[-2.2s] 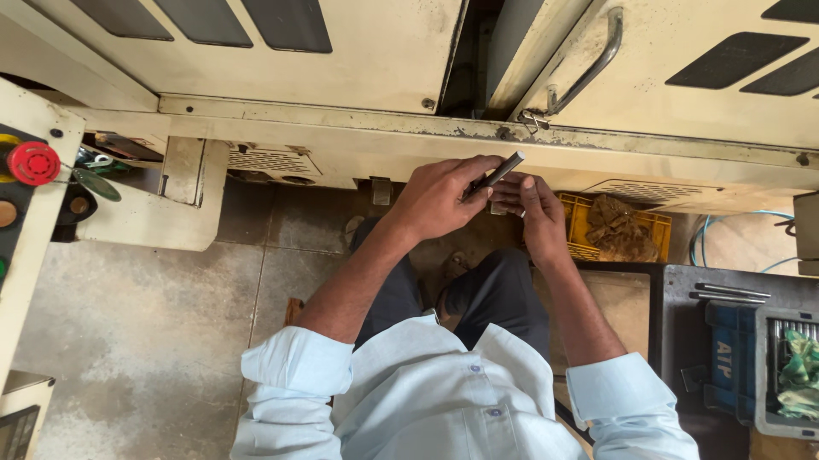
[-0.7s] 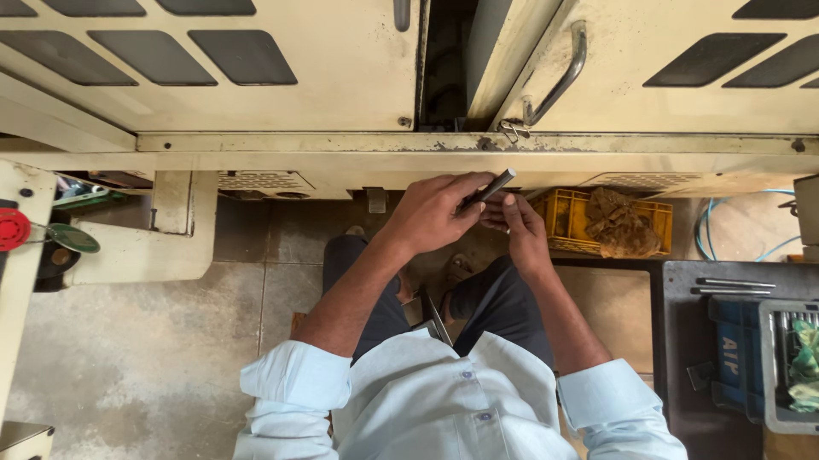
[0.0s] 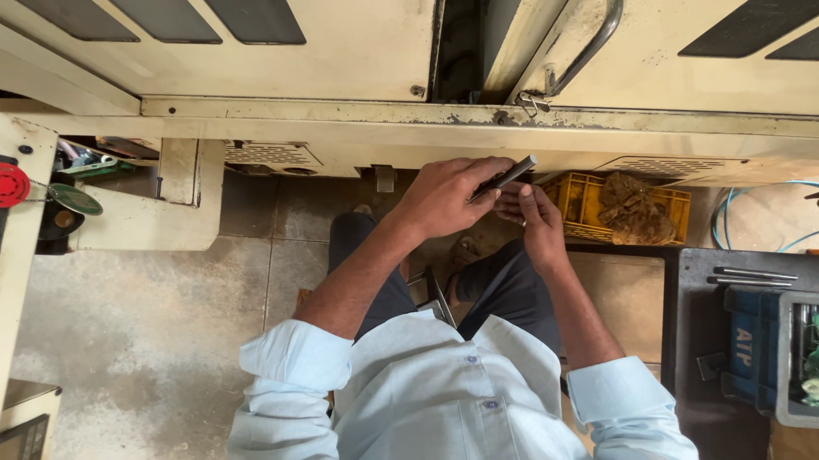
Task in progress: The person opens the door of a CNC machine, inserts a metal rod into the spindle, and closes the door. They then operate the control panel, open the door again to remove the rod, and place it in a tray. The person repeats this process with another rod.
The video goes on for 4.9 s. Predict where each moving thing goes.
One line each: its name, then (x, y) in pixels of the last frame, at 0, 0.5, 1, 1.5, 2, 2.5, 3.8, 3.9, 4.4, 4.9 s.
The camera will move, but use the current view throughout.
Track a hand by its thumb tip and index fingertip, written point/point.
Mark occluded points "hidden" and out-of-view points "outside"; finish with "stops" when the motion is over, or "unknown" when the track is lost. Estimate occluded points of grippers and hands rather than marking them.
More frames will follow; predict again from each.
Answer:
dark steel rod: (504, 178) (510, 175) (474, 173) (261, 271) (324, 383) (323, 224) (302, 219) (303, 219) (297, 213) (304, 212)
left hand: (496, 194)/(509, 161) (501, 192)/(515, 160) (467, 189)/(473, 158) (282, 262)/(268, 259) (338, 365)/(319, 356) (333, 222)/(323, 233) (307, 213)/(319, 223) (308, 211)/(320, 219) (300, 204)/(315, 209) (311, 203)/(322, 211)
right hand: (528, 187)/(506, 186) (524, 189)/(506, 189) (493, 192)/(479, 192) (399, 203)/(407, 207) (391, 321)/(381, 308) (370, 212)/(378, 207) (391, 247)/(384, 232) (393, 248)/(385, 236) (386, 240)/(388, 228) (370, 233)/(377, 224)

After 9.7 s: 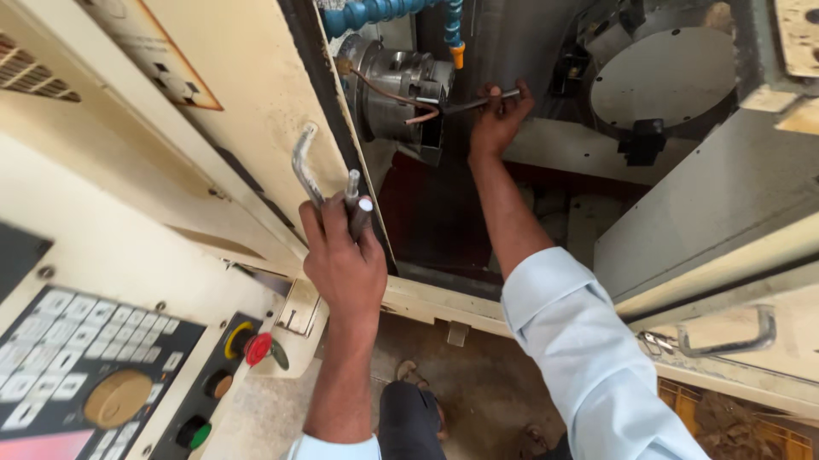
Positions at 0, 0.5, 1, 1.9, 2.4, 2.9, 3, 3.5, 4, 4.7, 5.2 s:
dark steel rod: (361, 218) (370, 223) (394, 234) (401, 235) (401, 228) (399, 225) (399, 225) (399, 224) (398, 221) (396, 224) (394, 214)
dark steel rod: (481, 101) (466, 102) (464, 102) (451, 104) (440, 107) (440, 105) (441, 108) (442, 105) (444, 106) (442, 106) (450, 125)
shiny machined steel rod: (352, 189) (368, 194) (397, 206) (402, 209) (395, 189) (389, 186) (388, 184) (389, 186) (387, 182) (379, 185) (377, 164)
cream sliding machine door with six windows and long handle: (237, 109) (235, 105) (265, 118) (273, 122) (290, 155) (285, 138) (285, 139) (278, 135) (279, 132) (272, 132) (268, 142)
left hand: (364, 208)/(345, 194) (374, 210)/(354, 194) (397, 211)/(377, 201) (402, 211)/(383, 201) (402, 205)/(379, 201) (402, 199)/(378, 198) (402, 200)/(379, 199) (401, 198)/(378, 199) (401, 197)/(380, 198) (398, 197)/(376, 199) (394, 198)/(374, 200)
right hand: (497, 67)/(526, 58) (499, 78)/(532, 81) (493, 78)/(519, 74) (469, 85)/(492, 83) (411, 136)/(469, 91) (410, 142)/(471, 83) (413, 147)/(474, 88) (412, 141)/(472, 85) (416, 138)/(475, 84) (430, 140)/(464, 87) (461, 220)/(465, 185)

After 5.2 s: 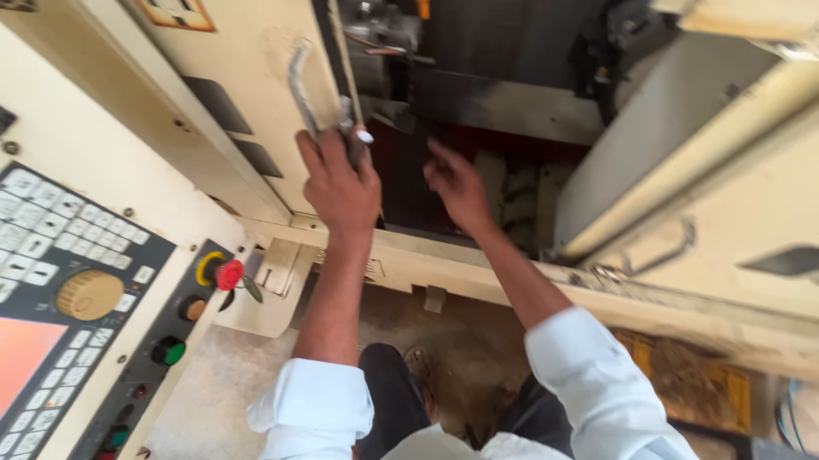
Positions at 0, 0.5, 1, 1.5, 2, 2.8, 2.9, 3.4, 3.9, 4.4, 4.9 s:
dark steel rod: (360, 146) (436, 164) (545, 195) (615, 224) (634, 304) (583, 301) (570, 310) (556, 332) (615, 364) outside (707, 453)
shiny machined steel rod: (347, 115) (432, 133) (553, 166) (631, 196) (652, 272) (604, 301) (593, 312) (581, 335) (671, 392) outside outside
cream sliding machine door with six windows and long handle: (237, 89) (273, 112) (356, 113) (419, 123) (499, 231) stops
cream sliding machine door with six windows and short handle: (736, 236) outside outside outside outside outside outside outside outside stops
left hand: (359, 130)/(339, 131) (443, 152)/(423, 149) (558, 188)/(538, 180) (632, 218)/(619, 205) (632, 301)/(622, 286) (615, 312)/(600, 300) (602, 320)/(597, 304) (590, 338)/(595, 324) (639, 379)/(651, 367) outside outside
right hand: (427, 164)/(431, 131) (593, 231)/(596, 216) (670, 245)/(683, 223) (748, 267)/(765, 241) (806, 274)/outside (722, 260)/(734, 244) (707, 257)/(720, 241) (667, 252)/(683, 233) (658, 394)/(669, 374) outside outside

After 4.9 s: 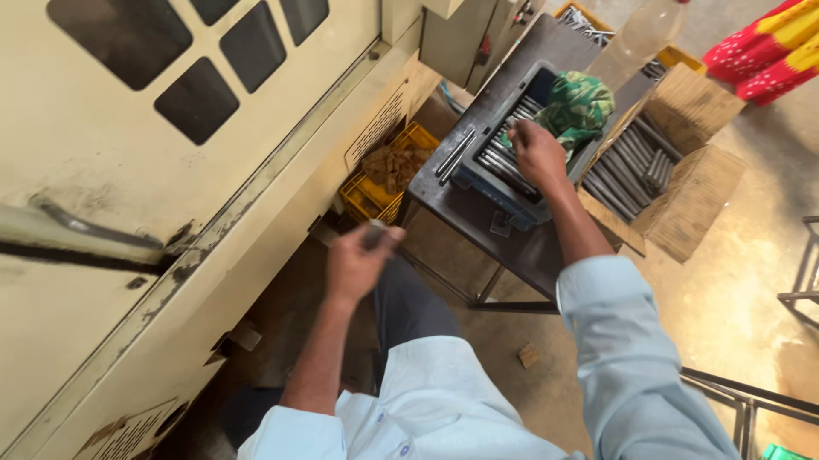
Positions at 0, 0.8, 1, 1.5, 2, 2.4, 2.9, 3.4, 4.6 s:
dark steel rod: (371, 236) (427, 213) (440, 207) (453, 221) (454, 225) (466, 221) (491, 217) (456, 218) (339, 207)
shiny machined steel rod: (514, 135) (521, 201) (507, 208) (495, 221) (491, 226) (507, 226) (510, 145) (507, 145) hidden
small metal snap gauge: (502, 224) (476, 234) (473, 202) (488, 219) (487, 227) (501, 223) stops
left hand: (404, 233)/(397, 232) (474, 240)/(485, 227) (467, 202)/(474, 193) (474, 205)/(486, 201) (478, 211)/(489, 210) (487, 207)/(497, 206) (506, 214)/(491, 208) (473, 219)/(469, 213) (352, 207)/(323, 182)
right hand: (507, 128)/(511, 123) (522, 192)/(504, 188) (515, 205)/(494, 207) (500, 222)/(493, 230) (500, 230)/(492, 237) (522, 224)/(507, 234) (506, 148)/(504, 127) (508, 147)/(497, 138) (361, 234)/(356, 201)

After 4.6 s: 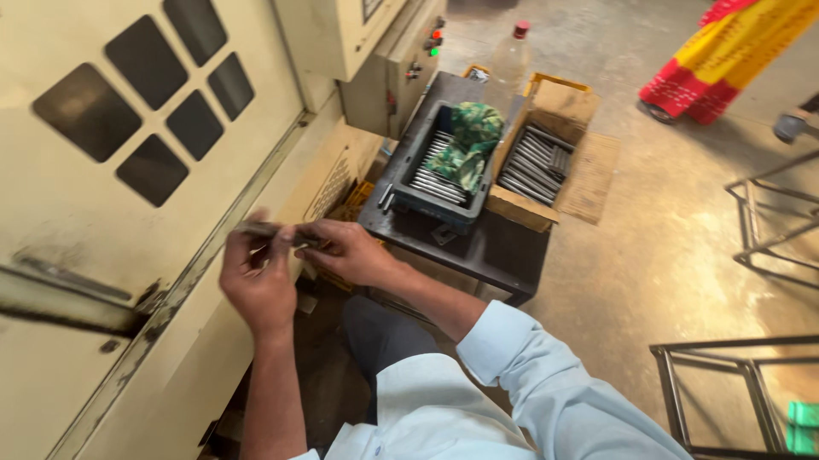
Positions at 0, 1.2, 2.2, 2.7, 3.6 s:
dark steel rod: (279, 234) (163, 263) (160, 270) (23, 316) (46, 301)
left hand: (289, 229)/(260, 213) (145, 267)/(85, 274) (125, 308)/(108, 301) (15, 310)/outside (35, 283)/outside
right hand: (304, 255)/(295, 228) (241, 256)/(223, 241) (201, 232)/(193, 236) (97, 255)/(96, 229) (102, 257)/(116, 247)

